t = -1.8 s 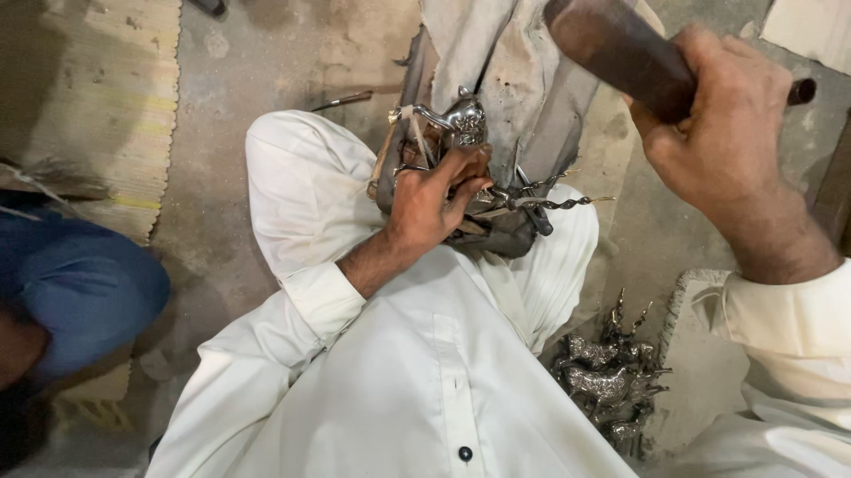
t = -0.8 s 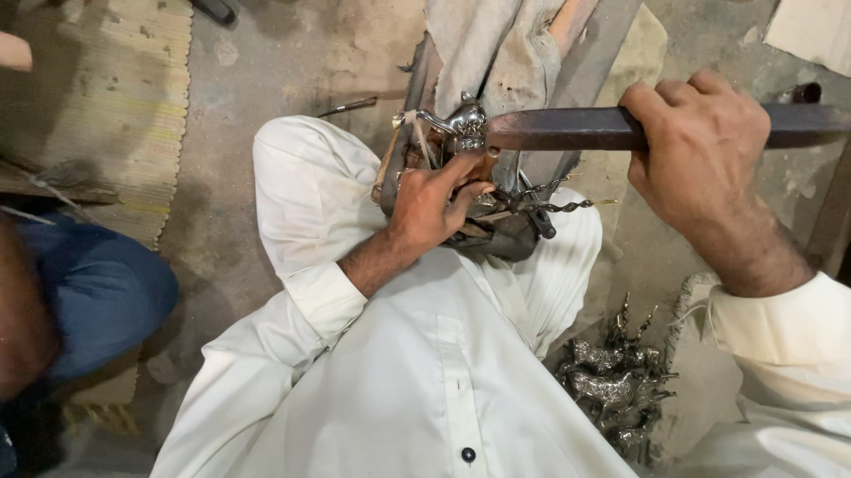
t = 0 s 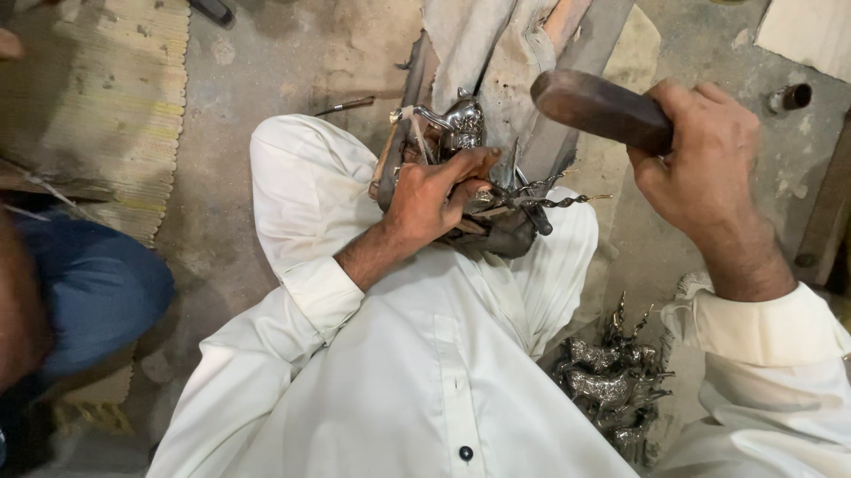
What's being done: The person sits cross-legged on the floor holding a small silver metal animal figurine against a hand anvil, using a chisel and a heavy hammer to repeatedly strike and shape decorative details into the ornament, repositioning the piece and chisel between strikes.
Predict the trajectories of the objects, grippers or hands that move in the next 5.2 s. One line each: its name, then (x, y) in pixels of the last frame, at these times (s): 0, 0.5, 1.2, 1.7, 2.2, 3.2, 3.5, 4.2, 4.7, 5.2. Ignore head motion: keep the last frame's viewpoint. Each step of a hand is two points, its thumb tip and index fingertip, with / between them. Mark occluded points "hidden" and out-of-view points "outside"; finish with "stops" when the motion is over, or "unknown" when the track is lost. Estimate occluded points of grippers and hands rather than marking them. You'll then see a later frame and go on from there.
dark wooden mallet bar: (632, 118) (636, 156) (619, 154) (631, 127) (638, 127) (650, 137) (661, 137) (641, 148) (646, 135) (644, 149)
small brown chisel: (483, 165) (403, 124) (450, 160) (453, 165) (456, 167) (471, 172) (473, 181) (466, 178) (475, 172) (479, 148)
left hand: (483, 186)/(486, 151) (422, 144)/(408, 110) (467, 174)/(459, 145) (472, 174)/(456, 158) (471, 177)/(461, 151) (477, 190)/(472, 159) (479, 190)/(472, 164) (478, 185)/(469, 159) (479, 187)/(475, 159) (485, 171)/(492, 131)
right hand: (637, 135)/(644, 119) (616, 180)/(634, 167) (607, 158)/(613, 147) (629, 121)/(618, 112) (633, 111)/(628, 100) (654, 143)/(649, 129) (639, 142)/(650, 129) (640, 147)/(635, 137) (661, 142)/(650, 132) (632, 163)/(650, 159)

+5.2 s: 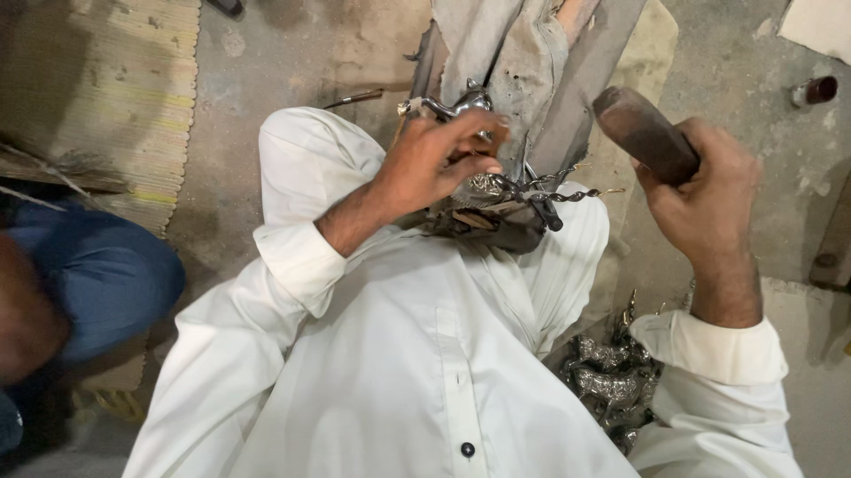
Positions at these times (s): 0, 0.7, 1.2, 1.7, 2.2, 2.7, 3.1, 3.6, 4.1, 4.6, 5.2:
dark wooden mallet bar: (658, 145) (645, 220) (621, 229) (618, 226) (618, 216) (627, 218) (626, 221) (629, 225) (640, 181) (621, 151) (620, 125)
small brown chisel: (489, 143) (518, 179) (518, 183) (517, 169) (520, 172) (522, 172) (524, 173) (484, 135) (478, 156) stops
left hand: (495, 166)/(503, 126) (504, 195)/(519, 164) (505, 197)/(523, 168) (507, 186)/(527, 154) (505, 188)/(524, 156) (506, 187)/(525, 157) (508, 190)/(528, 159) (482, 160)/(487, 117) (487, 174)/(478, 143) (482, 173)/(472, 140) (488, 177)/(474, 154)
right hand: (645, 159)/(665, 154) (615, 217)/(636, 212) (620, 245)/(627, 221) (615, 245)/(623, 220) (612, 241)/(626, 217) (610, 226)/(629, 216) (618, 238)/(634, 215) (593, 239)/(611, 225) (615, 195)/(639, 181) (609, 154)/(616, 140) (614, 128)/(613, 111)

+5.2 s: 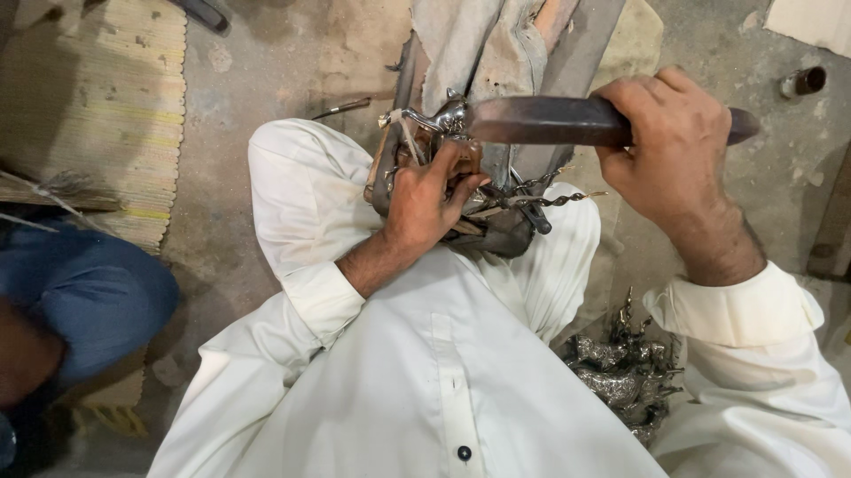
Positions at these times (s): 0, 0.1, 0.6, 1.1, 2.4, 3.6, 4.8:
dark wooden mallet bar: (612, 122) (620, 115) (648, 115) (649, 102) (640, 123) (640, 121) (657, 147)
small brown chisel: (469, 157) (468, 156) (472, 155) (482, 156) (488, 159) stops
left hand: (483, 179)/(468, 157) (483, 179)/(469, 152) (488, 177)/(473, 153) (491, 176)/(473, 155) (493, 181)/(482, 150) (491, 185)/(482, 151) (491, 185)/(488, 155)
right hand: (605, 125)/(603, 108) (616, 109)/(613, 97) (639, 123)/(627, 105) (643, 112)/(644, 96) (645, 130)/(639, 117) (636, 129)/(636, 111) (645, 150)/(643, 131)

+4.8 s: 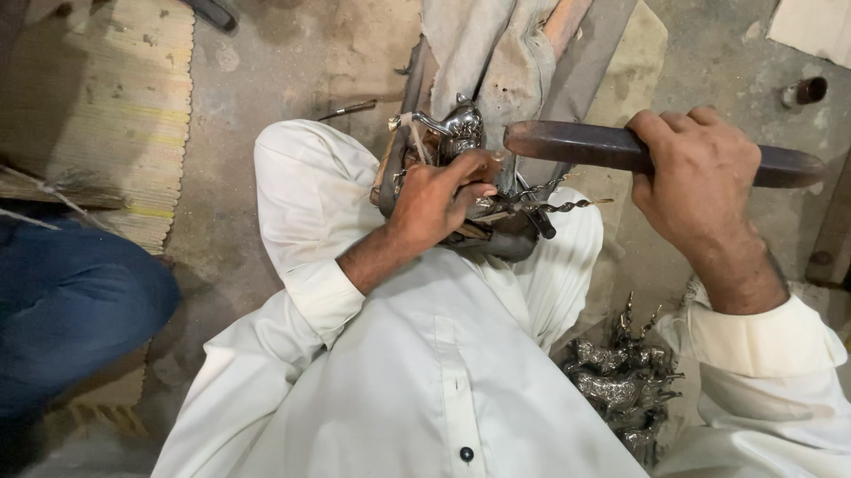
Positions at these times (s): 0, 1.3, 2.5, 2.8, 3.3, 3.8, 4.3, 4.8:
dark wooden mallet bar: (658, 153) (620, 185) (637, 185) (639, 197) (596, 259) (588, 254) (590, 246) (612, 252)
small brown chisel: (489, 167) (510, 182) (518, 187) (515, 189) (512, 197) stops
left hand: (493, 189)/(490, 158) (495, 200)/(509, 174) (501, 203)/(519, 175) (497, 210)/(517, 182) (489, 212)/(518, 188) (482, 208)/(510, 183) (484, 206)/(512, 181) (490, 209)/(516, 183)
right hand: (646, 156)/(644, 137) (614, 189)/(619, 176) (627, 188)/(641, 181) (641, 201)/(637, 192) (564, 276)/(582, 255) (574, 260)/(598, 249) (583, 262)/(599, 232) (581, 250)/(609, 237)

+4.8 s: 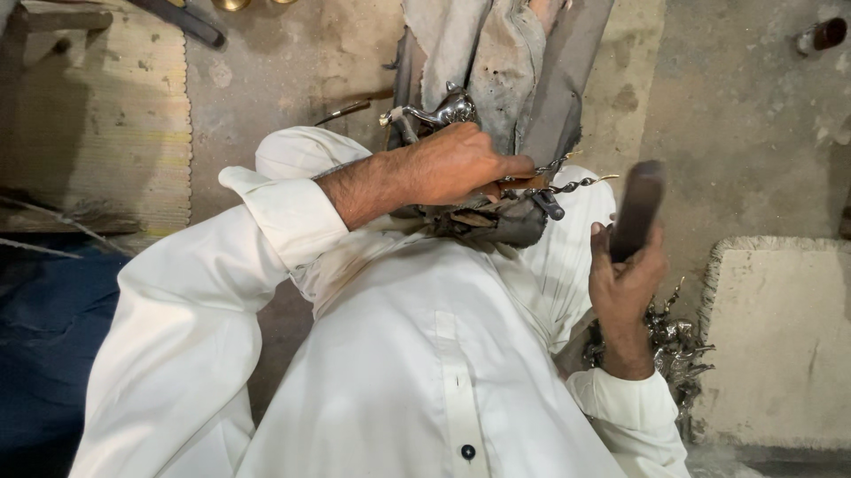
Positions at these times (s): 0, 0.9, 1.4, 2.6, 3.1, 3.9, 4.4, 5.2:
dark wooden mallet bar: (630, 228) (600, 236) (621, 230) (620, 133) (627, 101) (619, 126) (623, 146) (620, 124)
small brown chisel: (519, 183) (511, 146) (410, 130) (505, 115) (510, 117) (516, 124) (516, 129) (510, 131)
left hand: (500, 197)/(524, 168) (506, 167)/(523, 135) (424, 154)/(419, 124) (501, 141)/(505, 99) (503, 145)/(509, 107) (508, 153)/(514, 117) (505, 162)/(513, 123) (500, 158)/(511, 117)
right hand: (598, 230)/(626, 214) (579, 252)/(613, 234) (617, 224)/(601, 214) (591, 162)/(600, 136) (615, 131)/(635, 97) (618, 149)/(628, 124) (623, 164)/(625, 135) (621, 148)/(627, 120)

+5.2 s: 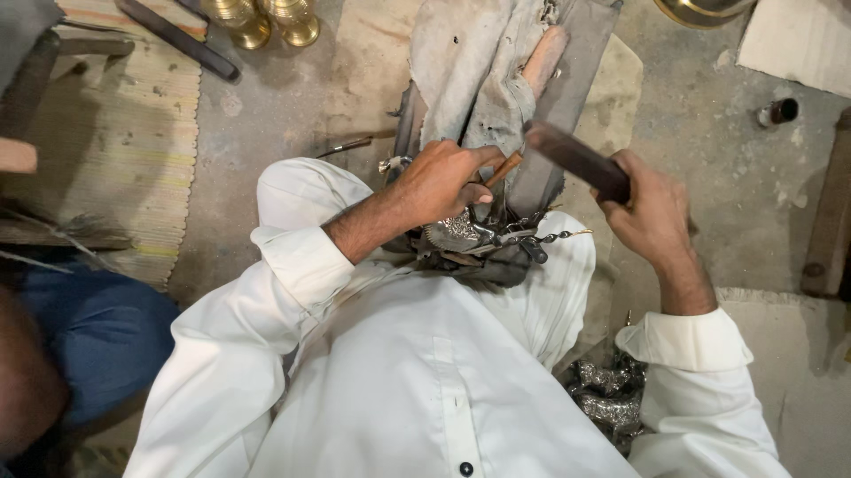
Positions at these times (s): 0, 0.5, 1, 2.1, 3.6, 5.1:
dark wooden mallet bar: (601, 174) (618, 170) (594, 186) (614, 165) (600, 175) (626, 143)
right hand: (602, 196)/(608, 171) (599, 190)/(619, 178) (580, 204)/(600, 184) (595, 182)/(614, 177) (576, 199)/(584, 179) (595, 167)/(610, 156)

